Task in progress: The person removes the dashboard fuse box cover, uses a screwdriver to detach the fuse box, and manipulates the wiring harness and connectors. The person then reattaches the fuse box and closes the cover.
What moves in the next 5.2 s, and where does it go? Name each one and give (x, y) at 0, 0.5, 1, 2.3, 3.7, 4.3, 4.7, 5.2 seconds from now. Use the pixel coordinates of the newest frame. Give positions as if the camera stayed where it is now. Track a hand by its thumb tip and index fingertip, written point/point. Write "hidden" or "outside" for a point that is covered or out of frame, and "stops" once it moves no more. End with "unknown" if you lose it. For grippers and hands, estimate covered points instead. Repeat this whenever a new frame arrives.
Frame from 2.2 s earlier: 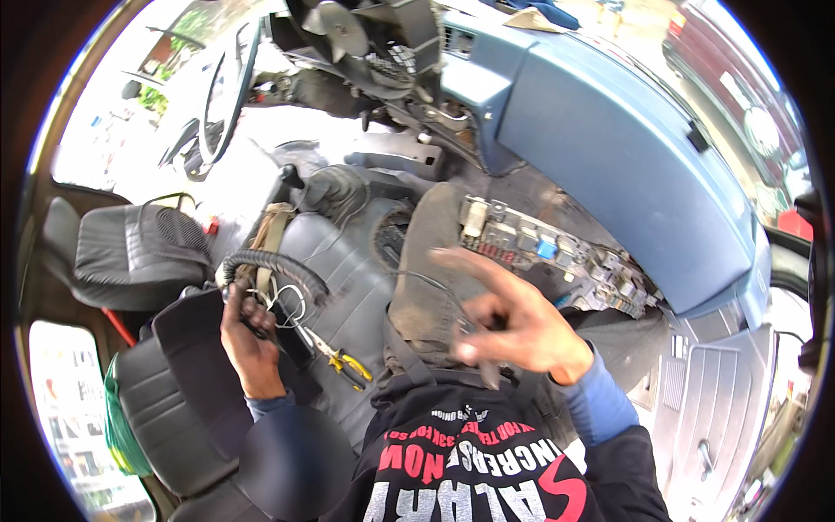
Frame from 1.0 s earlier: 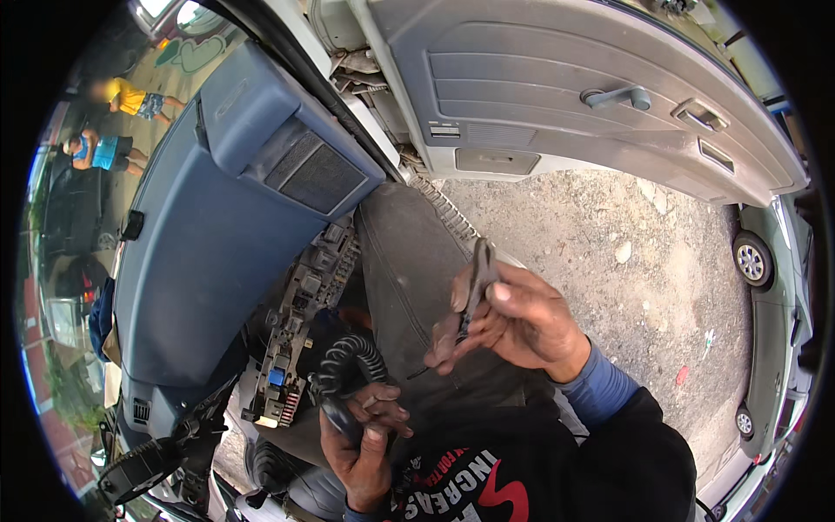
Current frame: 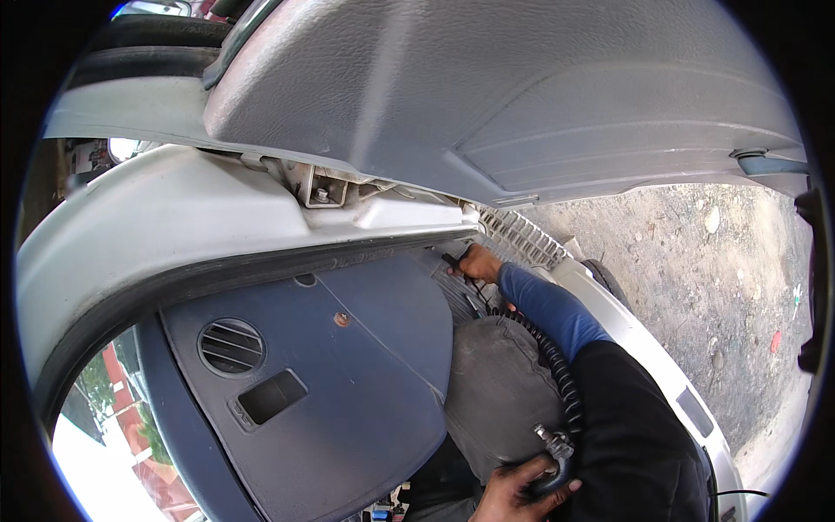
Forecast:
test light with black coiled cord and clip: (564, 431) (571, 437) (577, 446) (481, 492) (442, 474) (439, 473) (434, 475) (433, 468)
long grey fuse box with relays: (388, 506) (388, 506) (388, 506) (396, 447) (399, 462) (395, 464) stops
left hand: (570, 486)/(555, 478) (567, 491)/(565, 466) (580, 489)/(566, 464) (418, 457)/(371, 444) (421, 457)/(383, 447) (420, 455)/(376, 443) stops
right hand: (446, 276)/(463, 268) (427, 252)/(433, 256) (634, 450)/(608, 425) (444, 499)/(425, 487) (420, 480)/(404, 472) (414, 475)/(396, 469) (410, 479)/(393, 472) (410, 474)/(397, 466)

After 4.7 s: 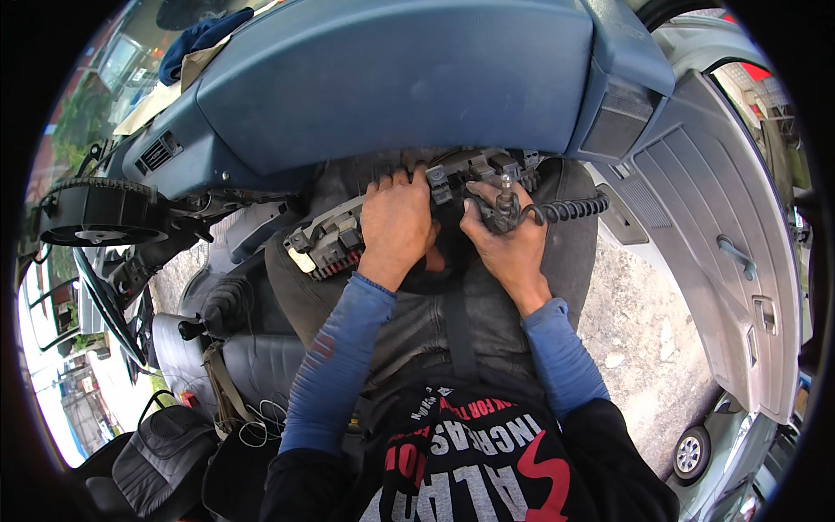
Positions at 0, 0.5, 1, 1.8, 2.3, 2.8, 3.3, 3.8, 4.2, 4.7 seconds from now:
test light with black coiled cord and clip: (511, 213) (504, 211) (507, 216) (602, 260) (569, 270) (522, 314) (523, 307) (531, 318) (538, 307) (538, 321)
long grey fuse box with relays: (415, 202) (414, 201) (415, 202) (395, 209) stops
left hand: (427, 219)/(417, 174) (426, 217)/(416, 173) (427, 220)/(417, 174) (501, 267)/(487, 212) (573, 295)/(566, 285) (569, 307)/(568, 296) (564, 309)/(559, 301) (570, 311)/(567, 301) (568, 312)/(558, 302) (576, 311)/(570, 301)
right hand: (467, 206)/(474, 183) (461, 207)/(473, 186) (467, 211)/(473, 190) (552, 285)/(551, 279) (610, 222)/(594, 229) (490, 150)/(490, 152) (504, 158)/(495, 156) (506, 158)/(495, 159) (505, 156)/(504, 156) (497, 168)/(500, 173)

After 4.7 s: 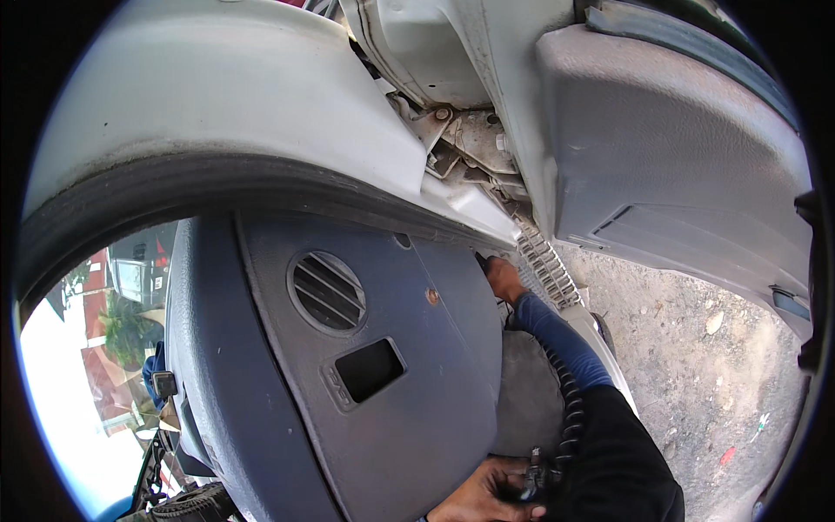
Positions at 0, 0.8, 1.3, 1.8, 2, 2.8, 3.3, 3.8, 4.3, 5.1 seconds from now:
test light with black coiled cord and clip: (548, 470) outside outside outside outside outside outside outside outside outside
left hand: (538, 512)/(534, 500) outside unknown
right hand: (473, 272)/(483, 268) outside/(546, 494) outside outside outside outside outside outside outside outside/(437, 521)

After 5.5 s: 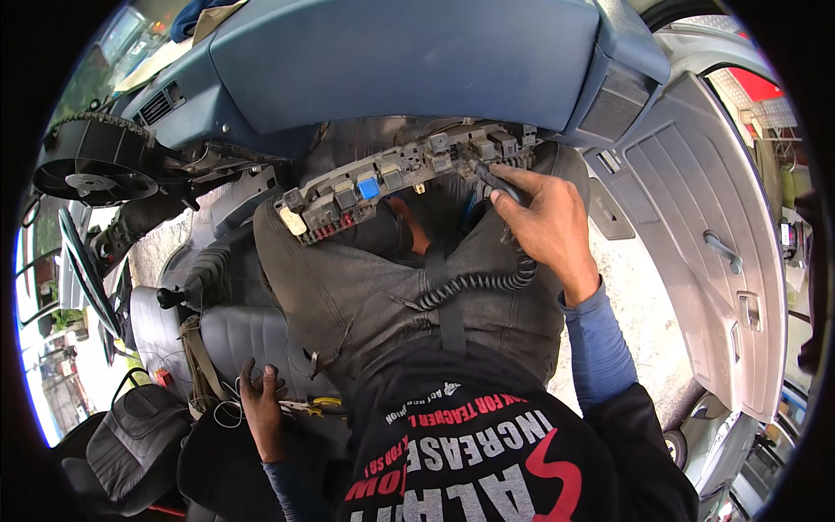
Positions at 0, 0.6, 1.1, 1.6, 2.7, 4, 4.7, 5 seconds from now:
test light with black coiled cord and clip: (519, 268) (513, 258) (511, 256) (499, 260) stops
left hand: (270, 366)/(257, 358) (148, 313)/(138, 306) (109, 252)/(101, 225) (104, 256)/(103, 252) (109, 244)/(100, 255) (102, 254)/(99, 249) (107, 248)/(101, 257) (103, 252)/(99, 248)
right hand: (501, 197)/(502, 170) (484, 184)/(490, 159) (493, 196)/(497, 171) (492, 200)/(494, 177) (485, 203)/(489, 180) (485, 197)/(490, 173) (484, 196)/(487, 170) (483, 195)/(486, 167)

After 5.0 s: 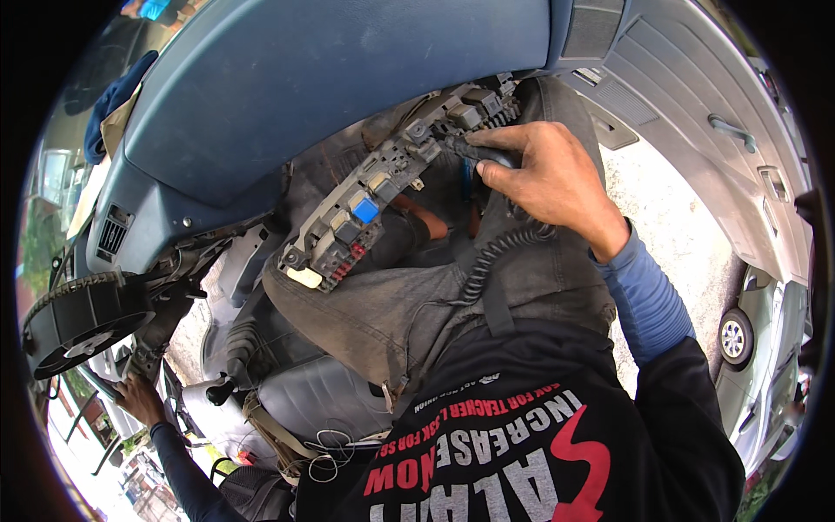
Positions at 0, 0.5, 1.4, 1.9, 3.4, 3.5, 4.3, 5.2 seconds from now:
test light with black coiled cord and clip: (530, 232) (528, 232) (527, 235) (529, 234) (620, 279) (616, 278) (530, 270) (530, 270)
thin grey wire: hidden hidden hidden hidden (309, 370) (326, 366) (347, 406) (345, 441)
left hand: (137, 379)/(132, 377) (138, 379)/(133, 378) (136, 375)/(135, 378) (137, 378)/(134, 376) (401, 415)/(388, 399) (406, 406)/(392, 396) (407, 402)/(401, 403) (308, 451)/(320, 432)
right hand: (488, 167)/(477, 135) (487, 167)/(475, 137) (487, 173)/(481, 143) (490, 172)/(482, 144) (628, 240)/(613, 213) (622, 238)/(614, 215) (441, 362)/(389, 322) (430, 416)/(402, 399)

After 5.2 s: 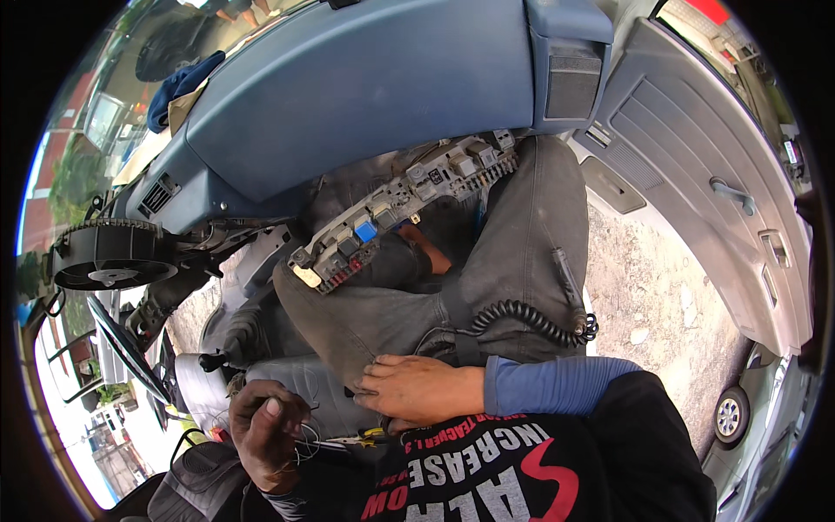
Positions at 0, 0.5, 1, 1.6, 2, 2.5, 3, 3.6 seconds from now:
thin grey wire: (307, 418) (360, 359) (375, 355) (432, 262) (386, 287) stops
left hand: (269, 404)/(284, 396) (476, 256)/(483, 245) (442, 219)/(450, 220) (394, 239)/(402, 242) (292, 301)/(298, 303) (294, 304)/(298, 304) (214, 332)/(217, 331) (286, 297)/(274, 283)
right hand: (388, 418)/(366, 397) (488, 273)/(475, 265) (467, 236)/(469, 224) (463, 178)/(467, 170) (452, 181)/(457, 174) (452, 181)/(457, 175) (452, 181)/(456, 175) (459, 179)/(464, 175)

